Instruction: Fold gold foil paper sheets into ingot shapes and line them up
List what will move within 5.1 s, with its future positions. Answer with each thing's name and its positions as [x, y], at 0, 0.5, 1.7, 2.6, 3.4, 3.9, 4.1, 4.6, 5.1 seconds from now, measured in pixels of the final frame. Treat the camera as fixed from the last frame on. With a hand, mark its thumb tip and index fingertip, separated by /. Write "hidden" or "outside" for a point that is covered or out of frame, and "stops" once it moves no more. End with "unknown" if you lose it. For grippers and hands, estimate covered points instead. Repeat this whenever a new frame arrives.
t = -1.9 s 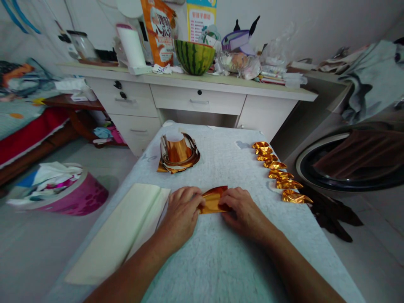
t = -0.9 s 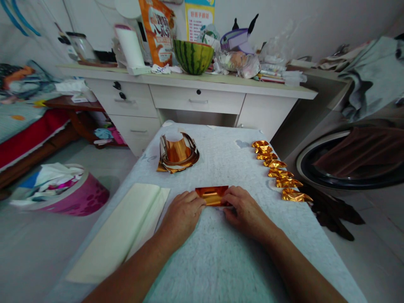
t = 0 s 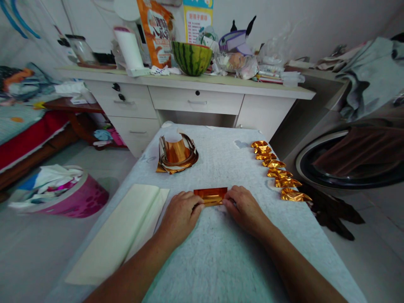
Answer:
left hand: [203, 205]/[204, 209] [199, 201]/[200, 206] [198, 202]/[198, 205] [195, 204]/[197, 201] [196, 204]/[198, 204] [200, 207]/[206, 209] [201, 211]/[207, 209] [193, 221]/[206, 209] [190, 221]/[201, 208]
right hand: [225, 201]/[225, 205] [225, 200]/[225, 203] [224, 201]/[227, 203] [224, 201]/[226, 203] [224, 201]/[227, 203] [227, 200]/[225, 201] [223, 202]/[218, 206] [220, 215]/[206, 203] [218, 218]/[202, 205]

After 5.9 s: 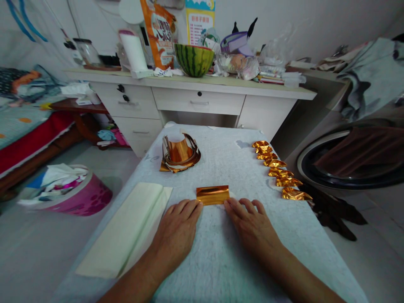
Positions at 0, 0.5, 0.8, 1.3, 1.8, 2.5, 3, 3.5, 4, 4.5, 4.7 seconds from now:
left hand: [191, 220]/[203, 206] [191, 218]/[203, 206] [191, 219]/[204, 206] [192, 218]/[204, 204] [191, 219]/[203, 205] [191, 219]/[204, 204] [190, 218]/[202, 206] [194, 214]/[193, 194] [208, 197]/[206, 189] [206, 189]/[204, 181] [204, 188]/[201, 180]
right hand: [238, 217]/[225, 204] [241, 209]/[230, 205] [239, 200]/[232, 199] [207, 226]/[204, 202] [222, 229]/[221, 204] [235, 204]/[234, 203] [229, 202]/[227, 196] [230, 197]/[229, 197] [229, 195]/[230, 192] [228, 192]/[229, 183] [234, 186]/[234, 178]

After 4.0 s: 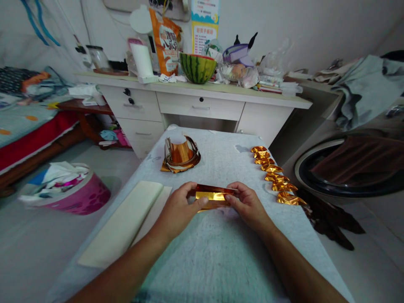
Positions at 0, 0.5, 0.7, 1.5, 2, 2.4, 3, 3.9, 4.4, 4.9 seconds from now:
gold foil paper sheet: [214, 197] [213, 199] [213, 197] [216, 197] [224, 189] [219, 189] [218, 183] [214, 197] [214, 193] [210, 202]
left hand: [206, 198]/[204, 190] [204, 190]/[202, 183] [202, 189]/[200, 182] [205, 188]/[203, 181] [218, 203]/[223, 193] [222, 202]/[224, 183] [206, 184]/[205, 184] [202, 190]/[201, 188] [201, 188]/[203, 185] [196, 198]/[201, 197]
right hand: [226, 196]/[227, 194] [225, 193]/[227, 185] [231, 188]/[231, 180] [231, 189]/[234, 189] [235, 185]/[238, 187] [226, 196]/[221, 188] [233, 188]/[236, 179] [231, 198]/[230, 190] [232, 204]/[224, 187] [226, 210]/[216, 205]

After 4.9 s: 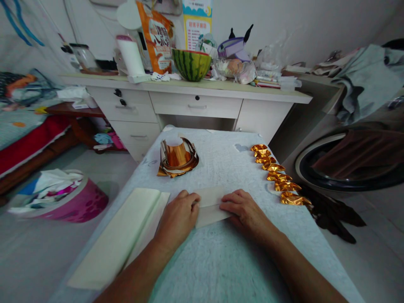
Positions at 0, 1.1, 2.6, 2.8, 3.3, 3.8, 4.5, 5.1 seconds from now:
left hand: [196, 203]/[201, 202] [203, 208]/[205, 211] [196, 208]/[194, 203] [196, 208]/[195, 207] [198, 207]/[201, 207] [198, 207]/[201, 206] [204, 213]/[211, 208] [209, 217]/[214, 208]
right hand: [228, 214]/[218, 210] [226, 203]/[222, 209] [224, 200]/[224, 204] [224, 200]/[224, 204] [224, 200]/[225, 201] [227, 201]/[228, 203] [228, 200]/[228, 199] [229, 202]/[227, 198]

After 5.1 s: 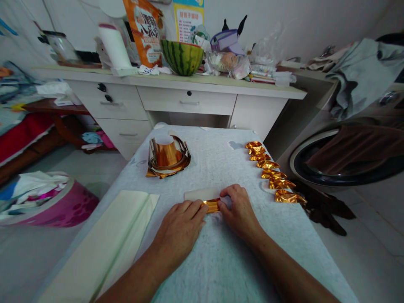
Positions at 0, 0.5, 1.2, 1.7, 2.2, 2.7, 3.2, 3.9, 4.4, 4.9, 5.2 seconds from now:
gold foil paper sheet: [205, 200] [205, 200] [203, 201] [202, 201] [203, 202] [202, 202] [204, 202] [205, 203] [205, 202] [207, 203] [208, 209]
left hand: [201, 218]/[207, 208] [201, 219]/[206, 207] [201, 231]/[204, 210] [195, 240]/[198, 212] [189, 240]/[193, 216] [188, 241]/[192, 222] [188, 240]/[192, 220] [198, 216]/[199, 213] [194, 207]/[197, 207] stops
right hand: [223, 202]/[220, 198] [221, 203]/[214, 204] [214, 212]/[207, 211] [204, 227]/[199, 207] [198, 245]/[194, 214] [205, 244]/[203, 215] [226, 236]/[222, 212] [218, 211]/[210, 208] [218, 204]/[213, 206] [222, 201]/[221, 203] [222, 203]/[221, 201]

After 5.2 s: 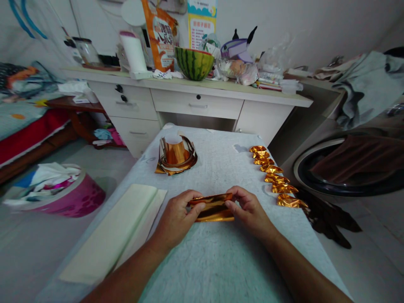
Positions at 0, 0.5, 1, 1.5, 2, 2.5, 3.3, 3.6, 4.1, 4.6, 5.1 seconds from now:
gold foil paper sheet: [213, 207] [221, 188] [209, 200] [209, 208] [210, 206] stops
left hand: [202, 203]/[205, 203] [197, 200]/[198, 186] [203, 207]/[209, 200] [202, 222]/[211, 215] [201, 228]/[206, 221] [205, 222]/[206, 225] [206, 217]/[205, 220] [205, 215]/[204, 219] [206, 215]/[206, 215] [207, 215]/[211, 216] [203, 215]/[209, 215]
right hand: [226, 202]/[226, 200] [239, 197]/[233, 196] [216, 216]/[212, 216] [214, 228]/[211, 230] [214, 227]/[214, 229] [215, 224]/[214, 227] [217, 219]/[218, 225] [217, 219]/[218, 225] [216, 219]/[218, 222] [218, 220]/[217, 217] [217, 220]/[215, 216]

